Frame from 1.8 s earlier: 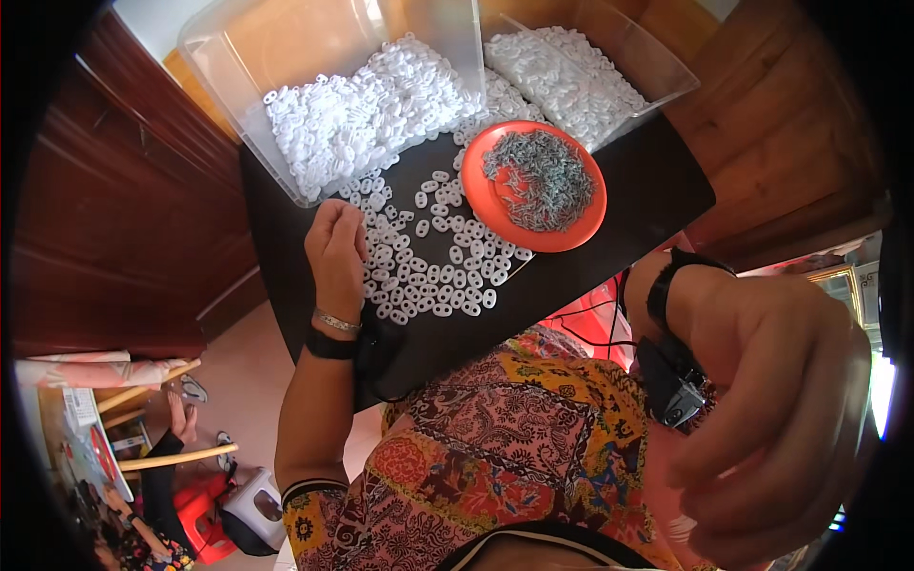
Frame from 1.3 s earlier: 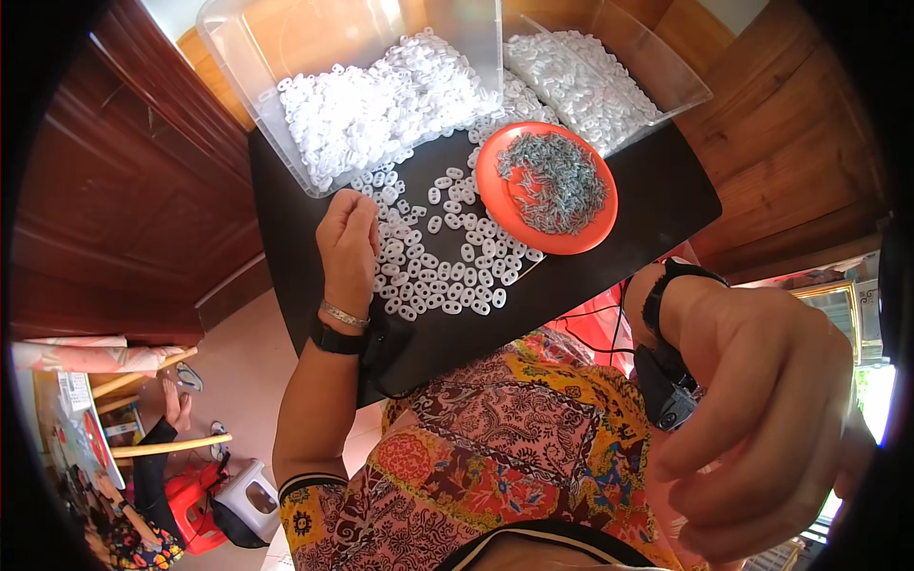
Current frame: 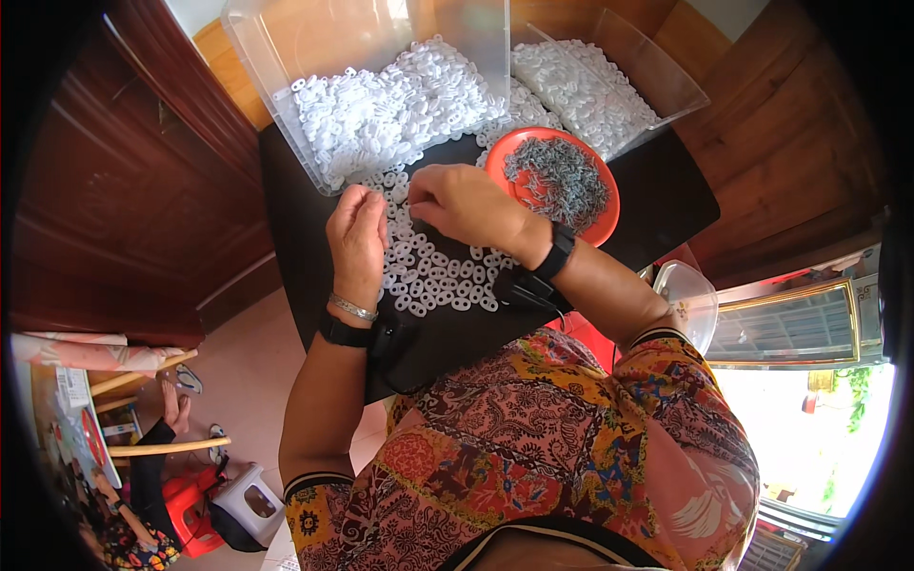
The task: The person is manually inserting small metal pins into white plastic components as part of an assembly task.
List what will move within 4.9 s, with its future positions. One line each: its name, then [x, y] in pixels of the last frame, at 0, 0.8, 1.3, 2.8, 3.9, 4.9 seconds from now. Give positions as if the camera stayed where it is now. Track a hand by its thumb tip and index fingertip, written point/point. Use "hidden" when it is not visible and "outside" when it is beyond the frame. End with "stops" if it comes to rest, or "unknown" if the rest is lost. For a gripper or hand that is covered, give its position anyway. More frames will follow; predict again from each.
small metal pin: hidden hidden hidden hidden [510, 166] [409, 199]
left hand: [375, 191]/[385, 209] [389, 204]/[404, 210] [402, 210]/[411, 226] [396, 212]/[398, 229] [399, 211]/[401, 227] [406, 213]/[408, 227]
right hand: [417, 210]/[422, 203] [412, 225]/[409, 202] [428, 219]/[421, 207] [519, 178]/[518, 173] [521, 168]/[512, 158] [414, 190]/[418, 207]

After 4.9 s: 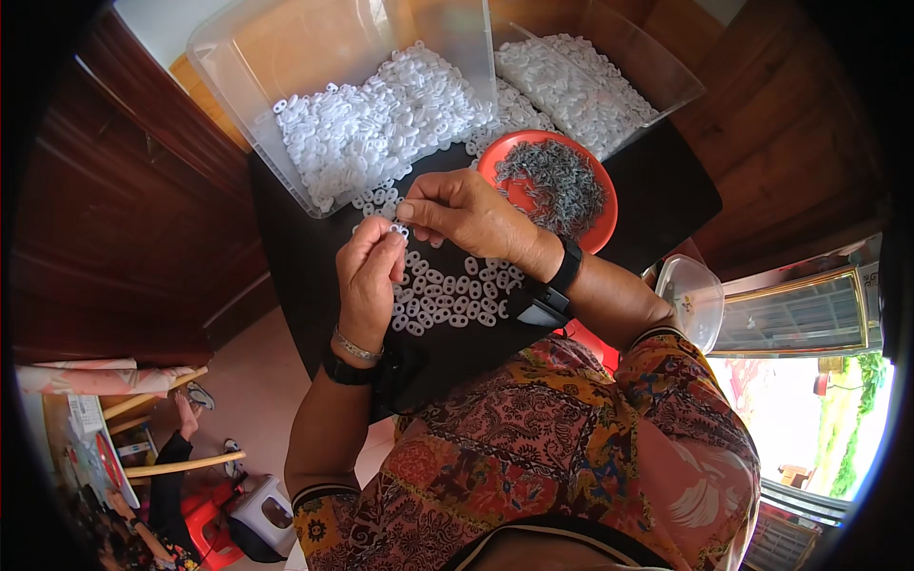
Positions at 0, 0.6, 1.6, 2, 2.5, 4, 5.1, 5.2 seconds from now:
white plastic two-hole piece: [398, 230] [401, 231] [369, 223] [371, 221] [376, 228] [398, 240] stops
left hand: [395, 234]/[398, 247] [397, 234]/[401, 248] [364, 220]/[371, 236] [365, 220]/[371, 238] [371, 227]/[377, 246] [393, 241]/[394, 262] [396, 238]/[405, 249] [396, 239]/[406, 252]
right hand: [401, 210]/[407, 226] [399, 218]/[407, 227] [434, 229]/[435, 223] [433, 238]/[429, 228] [422, 230]/[418, 210] [419, 228]/[414, 217] [410, 255]/[405, 227] [409, 256]/[402, 229]

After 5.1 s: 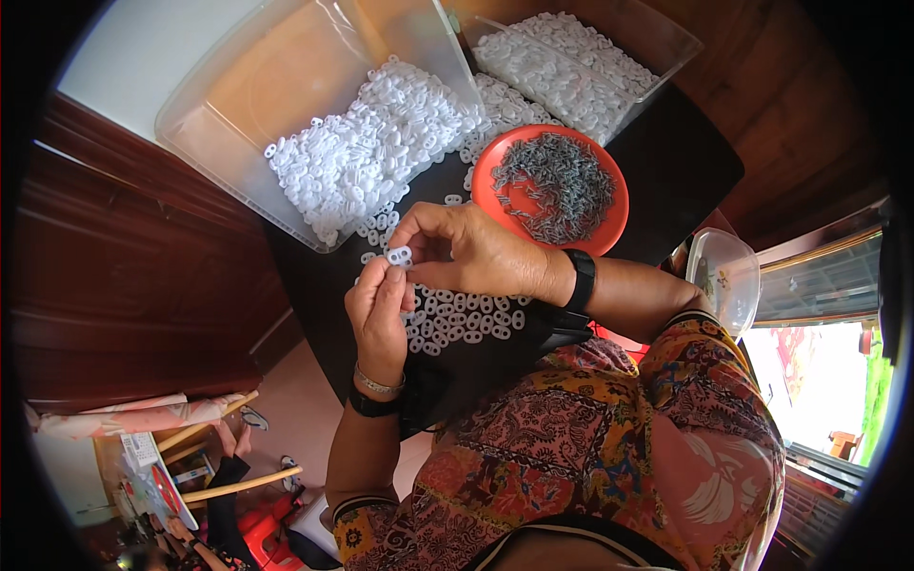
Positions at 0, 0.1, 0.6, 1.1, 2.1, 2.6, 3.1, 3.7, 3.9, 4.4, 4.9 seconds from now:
white plastic two-hole piece: [401, 264] [401, 265] [403, 285] [404, 296] [406, 308] [405, 299] [406, 277] [394, 270] stops
white plastic oval cover piece: [398, 256] [398, 258] [399, 276] [400, 289] [404, 301] [403, 294] [406, 275] [394, 267] stops
left hand: [396, 266]/[409, 275] [394, 269]/[409, 278] [397, 295]/[383, 270] [402, 309]/[382, 275] [411, 316]/[387, 285] [410, 311]/[388, 284] [403, 276]/[407, 288] [377, 265]/[402, 274] [384, 265]/[405, 277] [377, 265]/[397, 276] [376, 265]/[395, 280]
right hand: [412, 281]/[402, 255] [409, 284]/[398, 258] [417, 304]/[395, 277] [422, 310]/[395, 289] [426, 320]/[402, 299] [423, 316]/[398, 294] [431, 289]/[410, 269] [425, 283]/[408, 263] stops

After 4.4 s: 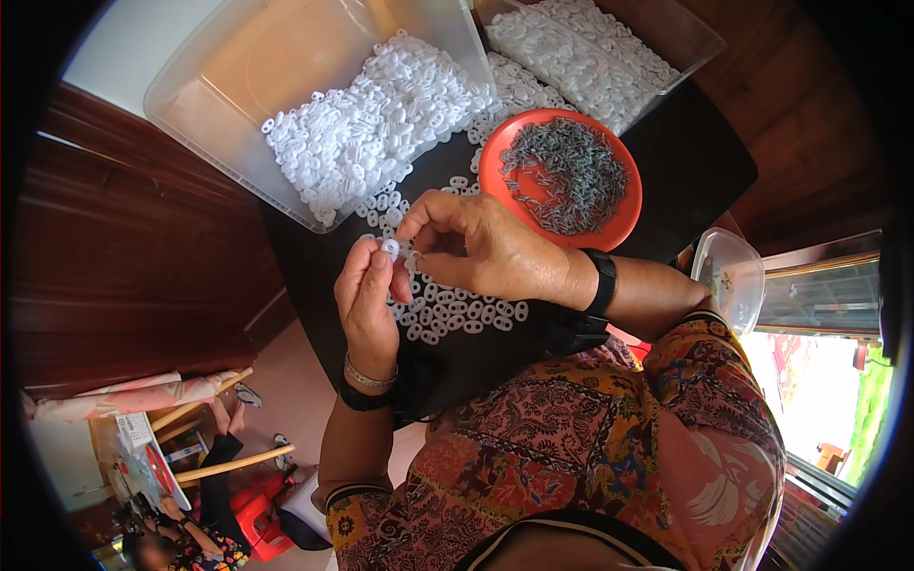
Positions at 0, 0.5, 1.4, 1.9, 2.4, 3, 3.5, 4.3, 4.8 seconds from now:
left hand: [376, 249]/[397, 261] [375, 248]/[394, 265] [389, 252]/[400, 268] [372, 242]/[391, 262] [377, 244]/[396, 266] [379, 245]/[393, 269] [386, 249]/[399, 266] [389, 255]/[409, 269] [387, 254]/[403, 280]

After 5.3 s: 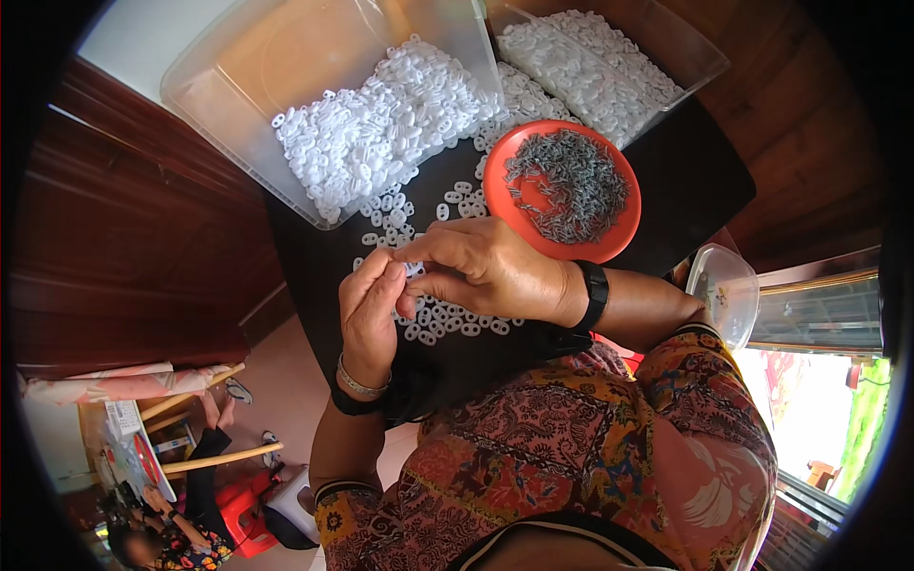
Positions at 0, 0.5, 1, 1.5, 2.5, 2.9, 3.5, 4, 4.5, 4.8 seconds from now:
white plastic two-hole piece: [413, 270] [414, 276] [413, 269] [412, 262] [412, 263] [409, 252] [411, 259] [408, 262] hidden hidden
white plastic oval cover piece: [413, 268] [414, 274] [413, 267] [412, 260] [412, 262] [409, 250] [411, 257] [408, 261] hidden hidden
left hand: [394, 259]/[411, 282] [396, 263]/[409, 289] [393, 268]/[416, 291] [391, 255]/[410, 266] [399, 252]/[409, 263] [385, 252]/[404, 262] [394, 257]/[409, 268] [378, 256]/[396, 261] [375, 239]/[392, 253] [371, 242]/[392, 254]
right hand: [418, 294]/[407, 267] [420, 304]/[407, 267] [422, 295]/[416, 277] [417, 280]/[389, 251] [416, 287]/[386, 244] [418, 271]/[408, 242] [417, 280]/[407, 249] [417, 282]/[407, 254] outside [484, 147]/[480, 138]

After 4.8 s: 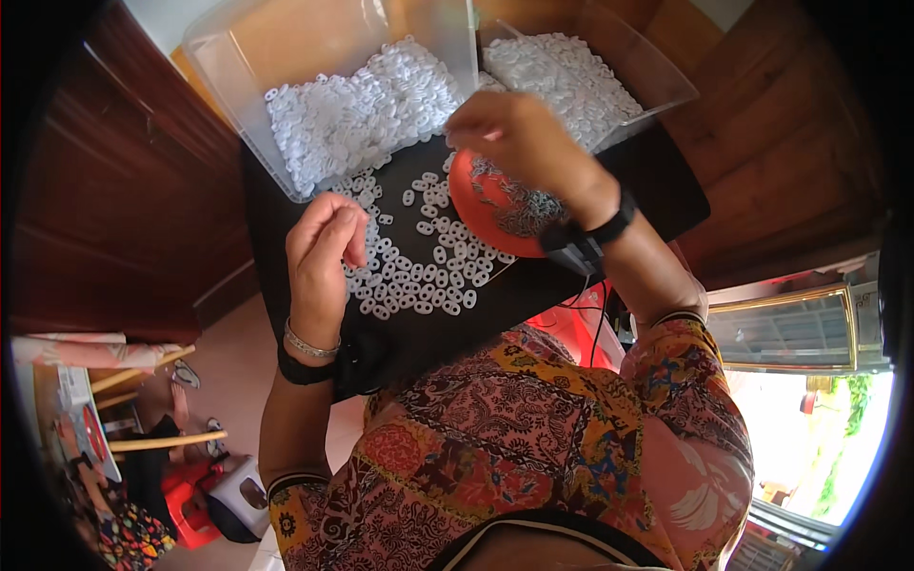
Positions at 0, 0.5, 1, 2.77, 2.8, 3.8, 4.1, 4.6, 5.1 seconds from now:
white plastic two-hole piece: [386, 220] [380, 208] [375, 196] [370, 211] [369, 210] [376, 211] [381, 212] [393, 215] [405, 220]
small metal pin: hidden hidden hidden hidden hidden hidden hidden [487, 174] [415, 201]
left hand: [346, 207]/[362, 221] [313, 198]/[334, 207] [355, 203]/[377, 216] [363, 215]/[371, 226] [363, 215]/[371, 226] [370, 215]/[378, 227] [375, 215]/[383, 229] [391, 217]/[396, 231] [407, 222]/[408, 232]
right hand: [459, 138]/[456, 130] [389, 220]/[391, 212] [385, 191]/[382, 193] [513, 180]/[511, 175] [514, 178]/[512, 174] [493, 207]/[493, 202] [487, 205]/[486, 201] [501, 178]/[494, 176] [424, 195]/[423, 202]

